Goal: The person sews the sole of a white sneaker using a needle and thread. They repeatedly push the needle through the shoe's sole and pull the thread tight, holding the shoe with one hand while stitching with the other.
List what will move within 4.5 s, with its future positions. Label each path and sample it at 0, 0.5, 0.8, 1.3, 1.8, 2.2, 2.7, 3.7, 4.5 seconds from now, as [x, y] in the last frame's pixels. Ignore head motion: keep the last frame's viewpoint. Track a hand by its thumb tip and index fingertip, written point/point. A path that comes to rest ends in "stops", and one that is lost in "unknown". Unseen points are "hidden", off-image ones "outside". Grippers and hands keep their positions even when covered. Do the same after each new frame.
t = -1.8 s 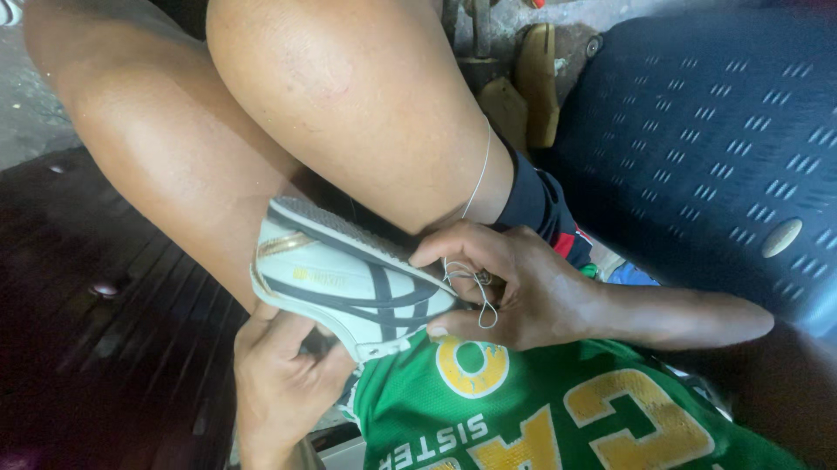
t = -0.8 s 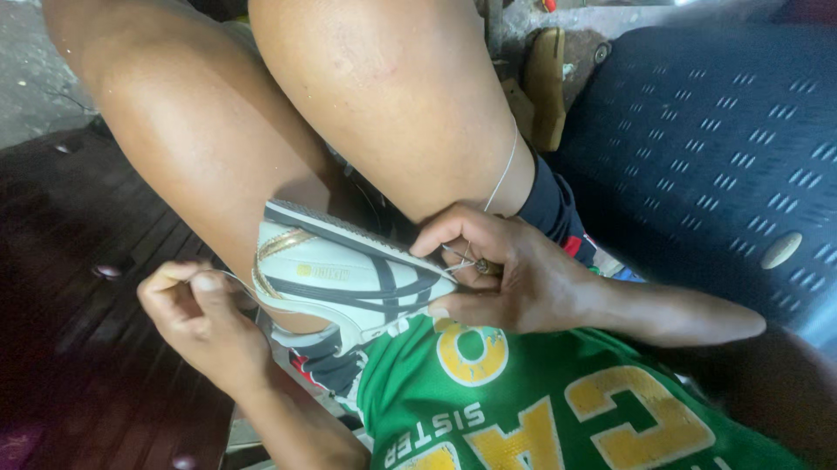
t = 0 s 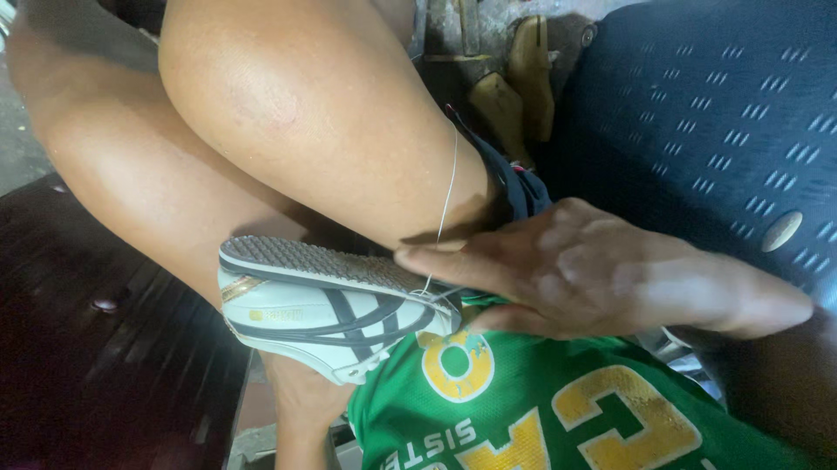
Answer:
white sneaker with black stripes: [337, 308] [337, 298] [340, 300] [338, 308] [326, 313] [305, 321] [313, 312] [321, 261] [318, 254]
wooden-handled stitching needle: [447, 295] [457, 248] [464, 214] [424, 270] [471, 185] hidden hidden hidden hidden
white sewing thread: [442, 228] [448, 180] [434, 149] [450, 184] [424, 261] [449, 210] [449, 212] [442, 160] [442, 160]
left hand: [375, 340]/[341, 303] [353, 344]/[340, 331] [371, 350]/[363, 332] [356, 351]/[355, 321] [347, 367]/[310, 302] [328, 379]/[299, 304] [341, 372]/[311, 305] [405, 304]/[370, 287] [407, 297]/[371, 282]
right hand: [458, 336]/[395, 246] [445, 299]/[455, 286] [452, 250]/[459, 281] [391, 295]/[413, 306] [476, 201]/[446, 187] [436, 353]/[399, 337] [438, 353]/[398, 328] [438, 280]/[415, 263] [409, 284]/[418, 265]

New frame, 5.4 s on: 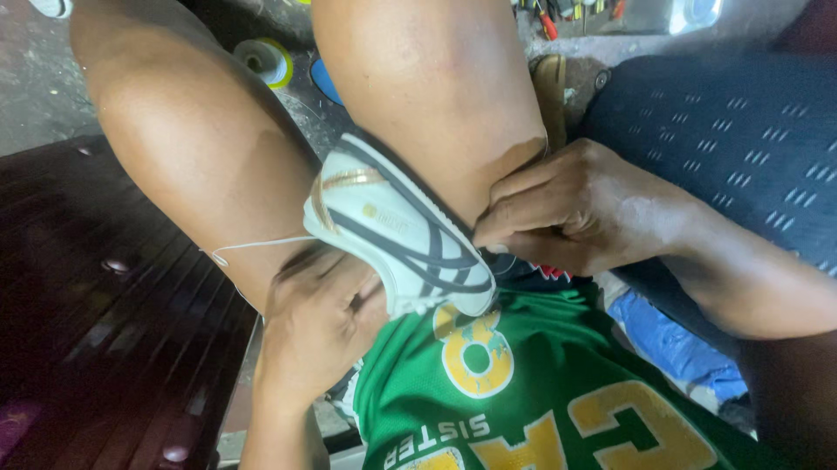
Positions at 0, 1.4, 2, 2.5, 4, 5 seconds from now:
white sneaker with black stripes: [399, 232] [376, 264] [374, 251] [378, 244] [373, 220] [360, 220]
wooden-handled stitching needle: hidden [460, 245] [461, 240] [463, 236] [481, 270] hidden
white sewing thread: [268, 243] [511, 180] [494, 165] [500, 158] [473, 264] [473, 175]
left hand: [390, 278]/[381, 269] [396, 301]/[396, 281] [391, 295]/[394, 276] [370, 298]/[364, 268] [421, 285]/[413, 255] [478, 295]/[417, 194]
right hand: [506, 241]/[481, 231] [488, 285]/[462, 269] [468, 284]/[473, 259] [467, 263]/[521, 230] [473, 304]/[440, 230] [490, 215]/[472, 175]

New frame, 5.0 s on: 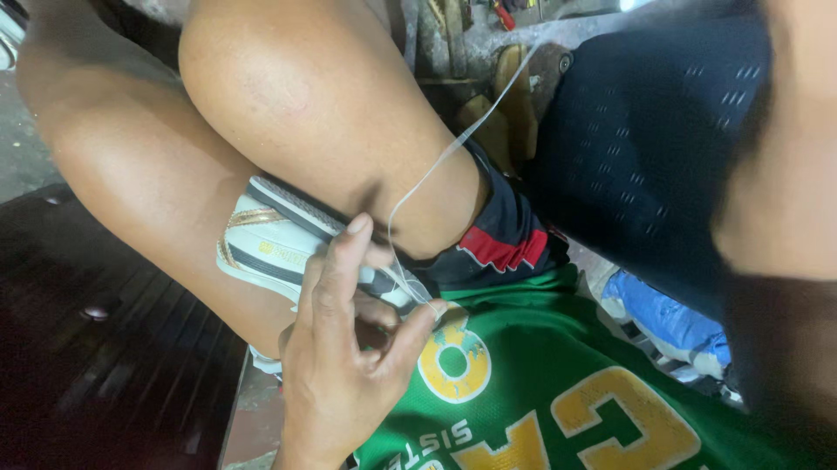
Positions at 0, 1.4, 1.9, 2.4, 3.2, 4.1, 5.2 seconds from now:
white sneaker with black stripes: [301, 248] [330, 295] [313, 303] [319, 292] [317, 300] [332, 313] [312, 320]
wooden-handled stitching needle: hidden [447, 279] [432, 285] [433, 272] [419, 292] [408, 259] hidden
white sewing thread: [418, 185] [422, 271] [405, 278] [409, 267] [450, 178] [448, 164] [436, 203]
left hand: [437, 307]/[352, 217] [345, 339]/[349, 314] [224, 340]/[235, 384] [341, 322]/[324, 311] [355, 331]/[339, 312] [383, 355]/[363, 317] [321, 379]/[278, 298]
right hand: [443, 223]/[419, 185] [409, 333]/[388, 266] [390, 334]/[369, 281] [400, 332]/[372, 273] [407, 342]/[361, 260] [384, 288]/[416, 293] [448, 335]/[406, 320]

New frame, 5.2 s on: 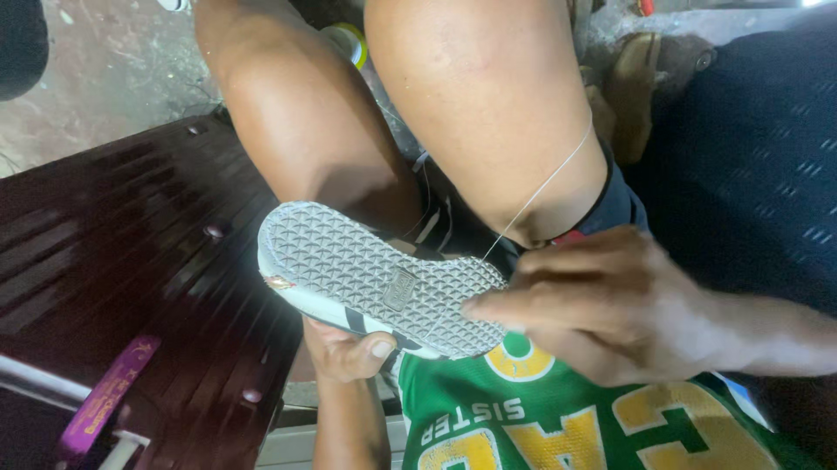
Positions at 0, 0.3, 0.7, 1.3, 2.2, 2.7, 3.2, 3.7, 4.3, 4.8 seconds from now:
white sneaker with black stripes: [379, 285] [379, 287] [383, 280] [404, 230] [397, 209] [411, 235] [437, 235] [430, 231] [420, 245] [416, 234]
white sewing thread: [536, 193] [532, 192] [533, 172] [533, 172] [533, 172] [358, 267] [300, 269] [379, 290] [561, 171] [563, 154]
left hand: [382, 341]/[349, 259] [388, 346]/[369, 259] [402, 341]/[387, 270] [457, 287]/[433, 258] [457, 269]/[439, 242] [317, 258]/[323, 264] [427, 278]/[418, 261] [339, 242]/[360, 246] [417, 283]/[426, 276] [424, 275]/[430, 260]
right hand: [514, 324]/[477, 302] [491, 341]/[447, 320] [505, 342]/[451, 311] [526, 283]/[477, 244] [476, 267]/[484, 245] [495, 251]/[489, 247] [525, 252]/[511, 248] [533, 256]/[503, 250] [531, 284]/[495, 262] [519, 269]/[503, 246]

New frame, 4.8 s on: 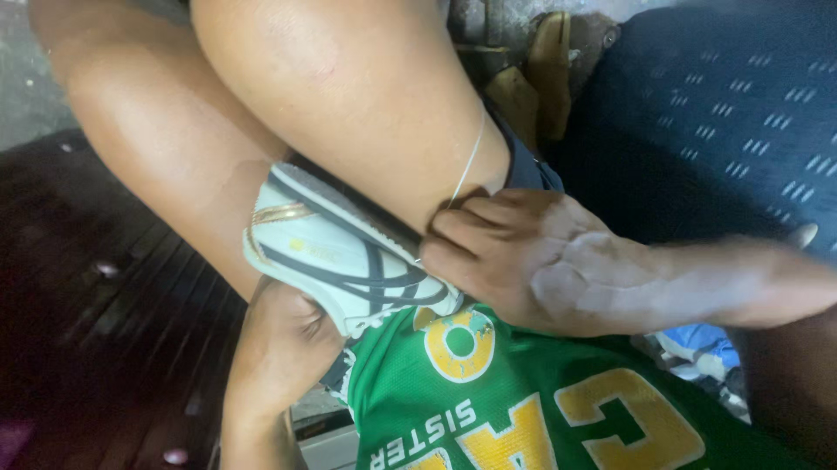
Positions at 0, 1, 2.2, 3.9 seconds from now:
white sneaker with black stripes: [347, 255] [337, 254] [325, 237] [312, 242]
white sewing thread: [468, 159] [443, 223] [462, 229] [441, 195]
left hand: [363, 295]/[369, 278] [346, 282]/[330, 270] [427, 246]/[411, 233] [448, 311]/[355, 213]
right hand: [455, 278]/[436, 256] [482, 197]/[541, 168] [481, 225]/[549, 201] [599, 71]/[590, 38]

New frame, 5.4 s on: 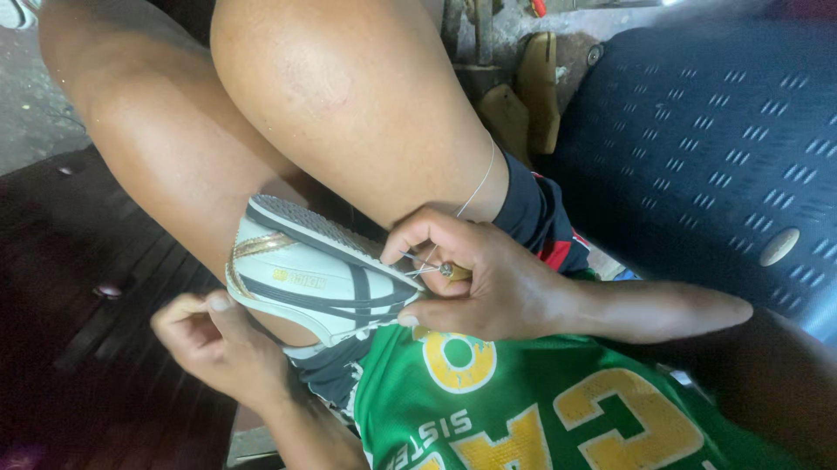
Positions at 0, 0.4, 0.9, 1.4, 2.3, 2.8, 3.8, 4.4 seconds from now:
white sneaker with black stripes: [324, 274] [333, 278] [327, 279] [343, 278] [317, 257] [318, 302] [318, 279] [337, 284]
wooden-handled stitching needle: [449, 270] [450, 268] [440, 284] [517, 201] [409, 262] [459, 209] hidden hidden
white sewing thread: [426, 261] [428, 256] [476, 190] [446, 260] [460, 186] [453, 248] [444, 192] [444, 192]
left hand: [224, 296]/[234, 327] [353, 309]/[340, 299] [334, 305]/[334, 308] [354, 317]/[345, 298] [359, 297]/[348, 283] [306, 359]/[288, 297] [352, 327]/[334, 302] [349, 315]/[349, 301]
right hand: [411, 321]/[389, 264] [423, 323]/[390, 252] [431, 329]/[389, 237] [480, 247]/[496, 252] [392, 285]/[421, 289] [504, 229]/[473, 203] [454, 326]/[398, 292] [461, 281]/[414, 269]

